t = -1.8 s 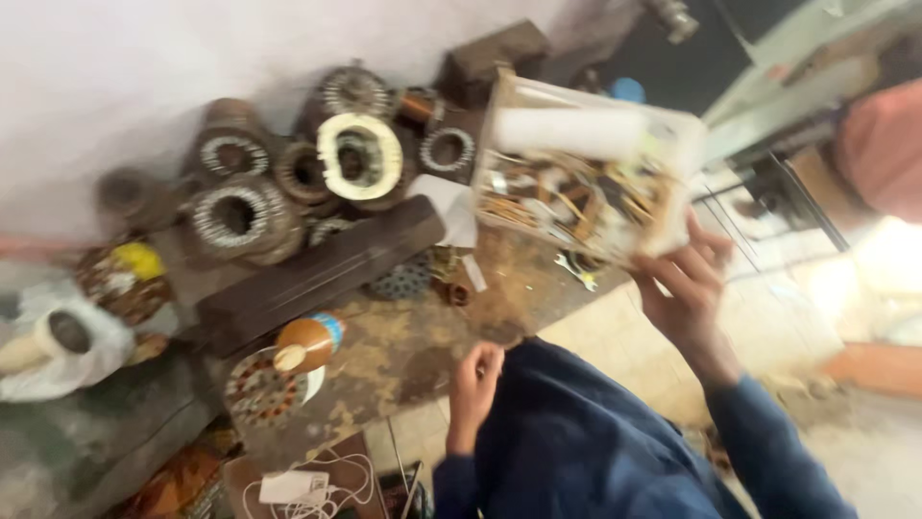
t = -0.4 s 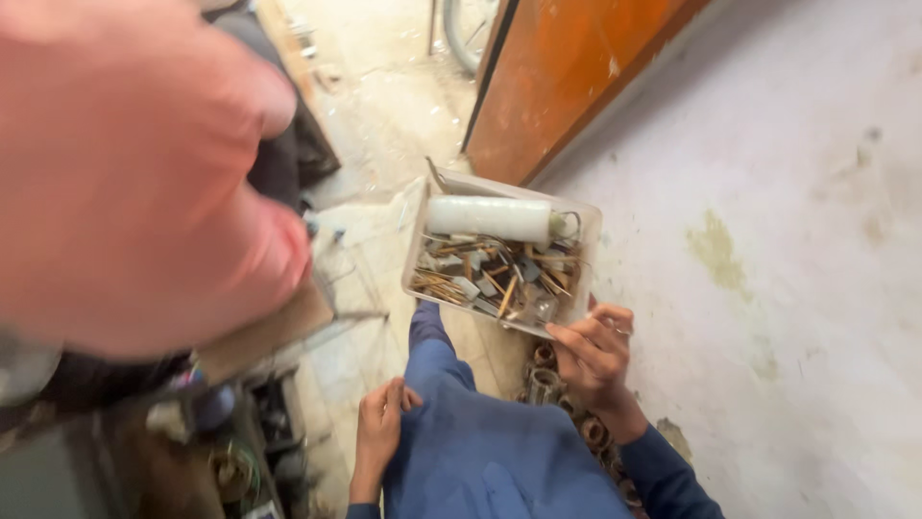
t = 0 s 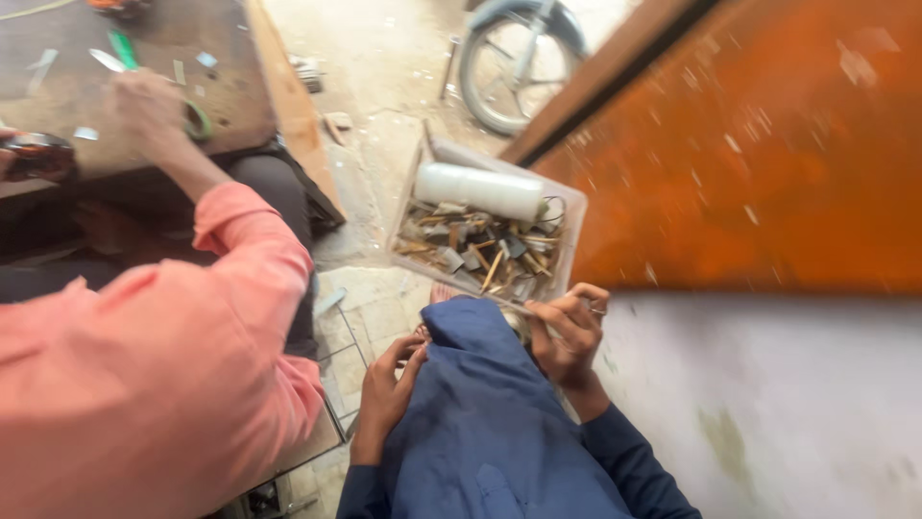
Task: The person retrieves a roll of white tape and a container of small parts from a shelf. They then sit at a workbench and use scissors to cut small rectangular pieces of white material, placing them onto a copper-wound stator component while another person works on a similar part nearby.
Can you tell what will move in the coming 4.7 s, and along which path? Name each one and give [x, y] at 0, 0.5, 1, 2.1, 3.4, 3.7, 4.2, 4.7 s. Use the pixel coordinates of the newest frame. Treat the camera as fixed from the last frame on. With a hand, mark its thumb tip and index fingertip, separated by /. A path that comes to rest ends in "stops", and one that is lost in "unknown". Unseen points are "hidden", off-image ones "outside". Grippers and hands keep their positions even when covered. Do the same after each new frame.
clear plastic container of small parts: [487, 228] outside outside outside outside stops
roll of white tape: [478, 190] outside outside outside outside outside outside outside
left hand: [420, 348]/[421, 336] [331, 130]/[303, 116] [188, 97]/[188, 114] [245, 103]/[246, 119] [220, 103]/[226, 124] [158, 66]/[180, 79] outside outside
right hand: [528, 306]/[527, 304] [460, 64]/[461, 55] outside outside outside outside outside outside

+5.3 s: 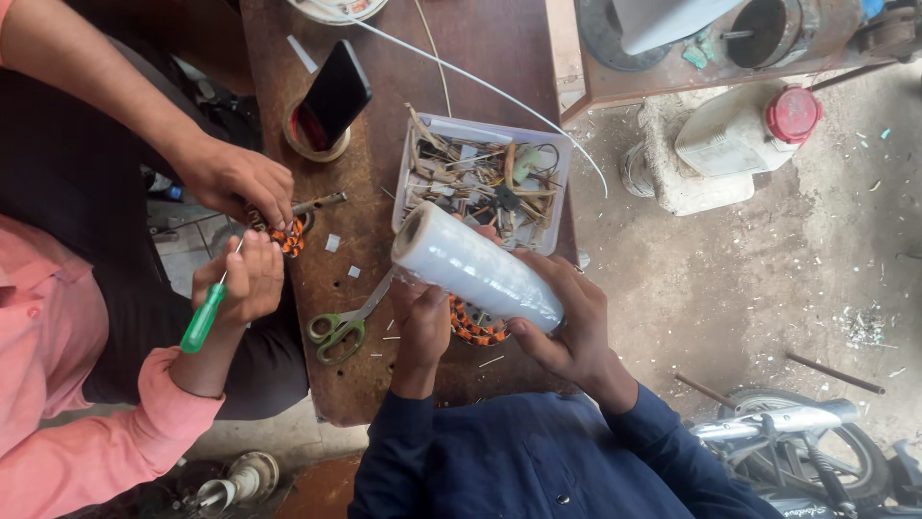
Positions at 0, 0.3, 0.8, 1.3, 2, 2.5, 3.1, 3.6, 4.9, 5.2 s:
roll of white tape: [477, 270] [477, 270] [482, 289] [526, 331] [491, 252] [507, 251] [497, 237] [515, 162] [426, 82] [426, 82]
left hand: [448, 285]/[447, 225] [459, 287]/[456, 239] [471, 318]/[466, 254] [502, 355]/[492, 270] [443, 260]/[438, 252] [449, 268]/[454, 259] [440, 264]/[437, 254] [464, 274]/[439, 243] [420, 281]/[415, 273] [425, 166]/[425, 146]
right hand: [511, 320]/[524, 251] [503, 326]/[507, 256] [508, 338]/[498, 261] [526, 362]/[524, 273] [488, 301]/[528, 239] [517, 300]/[522, 252] [511, 285]/[515, 244] [559, 169]/[537, 185] [552, 135]/[566, 95] [534, 146]/[561, 112]

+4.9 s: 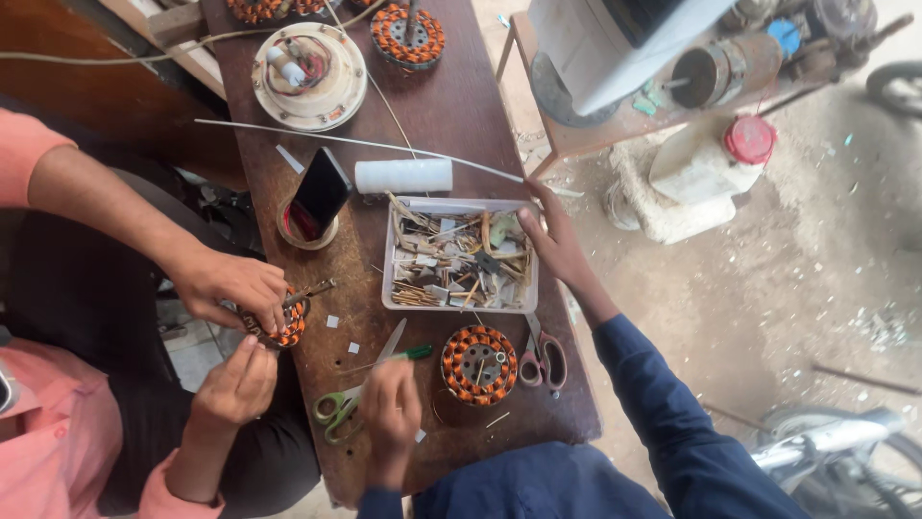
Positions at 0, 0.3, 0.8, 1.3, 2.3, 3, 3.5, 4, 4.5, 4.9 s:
clear plastic container of small parts: [461, 255] [456, 257] [455, 259] [454, 260] [452, 260] [445, 252] [440, 246] [455, 266] [462, 258] [460, 260]
left hand: [416, 355]/[411, 347] [408, 249]/[405, 232] [464, 290]/[462, 241] [430, 309]/[434, 300] [436, 241]/[430, 230] [452, 282]/[421, 246] [442, 268]/[423, 249] [442, 275]/[440, 260] [450, 273]/[438, 264] [495, 314]/[478, 279]
right hand: [516, 205]/[524, 169] [503, 216]/[523, 182] [512, 218]/[513, 193] [511, 217]/[512, 198] [522, 210]/[521, 187] unknown

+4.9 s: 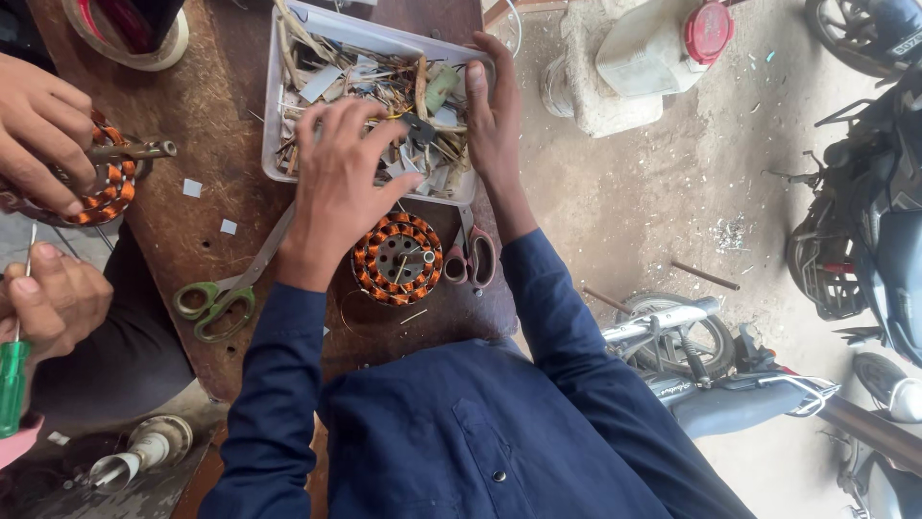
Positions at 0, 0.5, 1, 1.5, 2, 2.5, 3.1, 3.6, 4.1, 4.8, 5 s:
pale green thread spool: [439, 87] [439, 87] [439, 87] [439, 87] [439, 87] [448, 102] [461, 124] [480, 75] stops
white rectangular insulation piece: hidden hidden hidden hidden [457, 98] [452, 87] [447, 74] stops
left hand: [418, 182]/[400, 133] [375, 102]/[352, 64] [452, 116]/[446, 112] [439, 118]/[432, 115] [408, 102]/[395, 102] [446, 113]/[455, 66] [410, 168]/[421, 159] [366, 156]/[344, 59] [368, 185]/[364, 65] [391, 130]/[385, 71] [395, 117]/[388, 70]
right hand: [477, 68]/[478, 39] [499, 68]/[476, 39] [501, 69]/[472, 41] [497, 66]/[469, 39] [509, 74]/[493, 40] [522, 193]/[506, 175] [438, 191]/[484, 134] [442, 191]/[484, 135] [444, 188]/[482, 131] [461, 183]/[493, 125] [459, 182]/[493, 126]

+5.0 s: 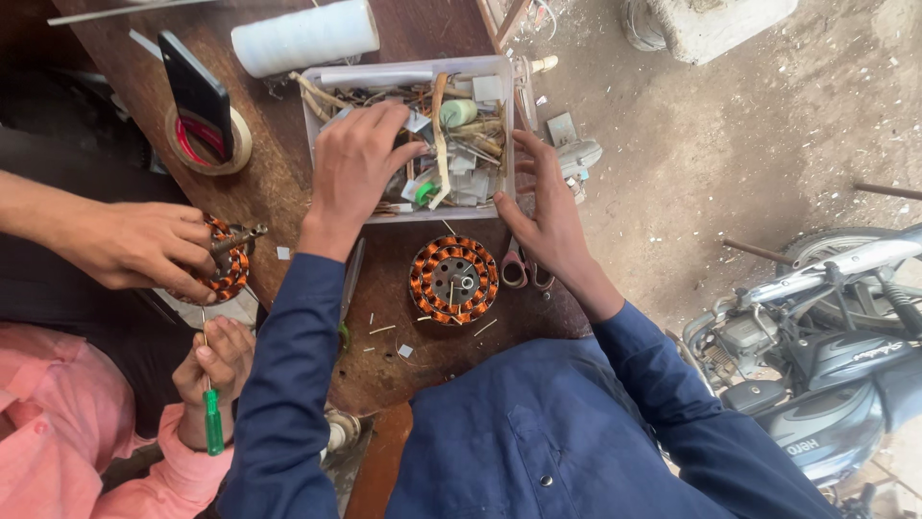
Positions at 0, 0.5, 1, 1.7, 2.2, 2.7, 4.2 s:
dark round metal disc: hidden hidden [393, 138] [386, 125] [383, 124] [392, 121] [393, 108]
left hand: [426, 148]/[407, 108] [400, 209]/[406, 106] [400, 168]/[401, 118] [397, 149]/[399, 90] [400, 148]/[407, 82] [401, 146]/[406, 76] [408, 136]/[412, 73]
right hand: [498, 196]/[518, 131] [503, 199]/[517, 133] [503, 200]/[517, 134] [504, 198]/[519, 133] [440, 226]/[410, 194] [436, 196]/[427, 181] [408, 163]/[399, 154]

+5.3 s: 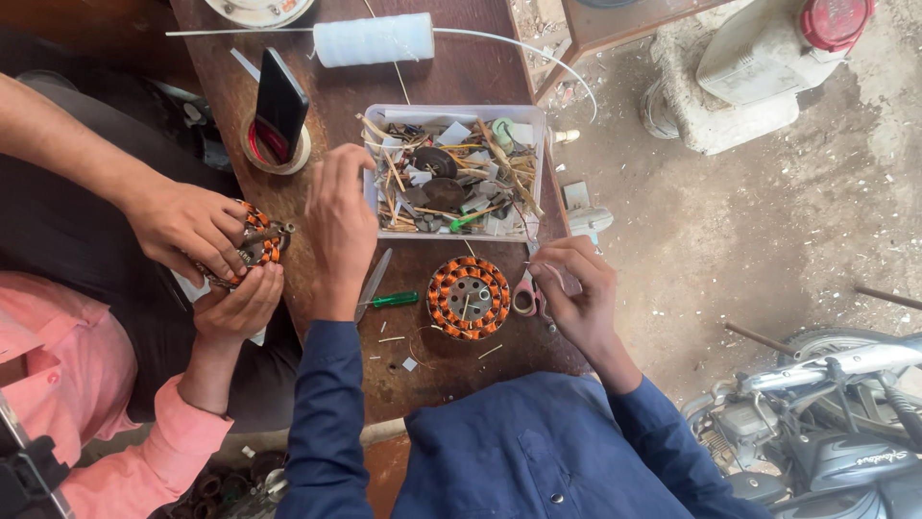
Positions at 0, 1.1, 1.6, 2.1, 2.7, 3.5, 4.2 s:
small white insulation piece: hidden hidden [387, 213] [403, 187] [458, 267] [507, 338] [507, 338]
left hand: [356, 176]/[364, 161] [405, 197]/[401, 176] [406, 202]/[392, 202] [399, 168]/[397, 167] [383, 315]/[378, 311] [373, 367]/[394, 347] [521, 240]/[489, 227]
right hand: [535, 266]/[536, 257] [545, 288]/[549, 279] [551, 293]/[556, 283] [492, 284]/[496, 274] [519, 347]/[519, 339] [585, 318]/[576, 310] [570, 290]/[580, 272]

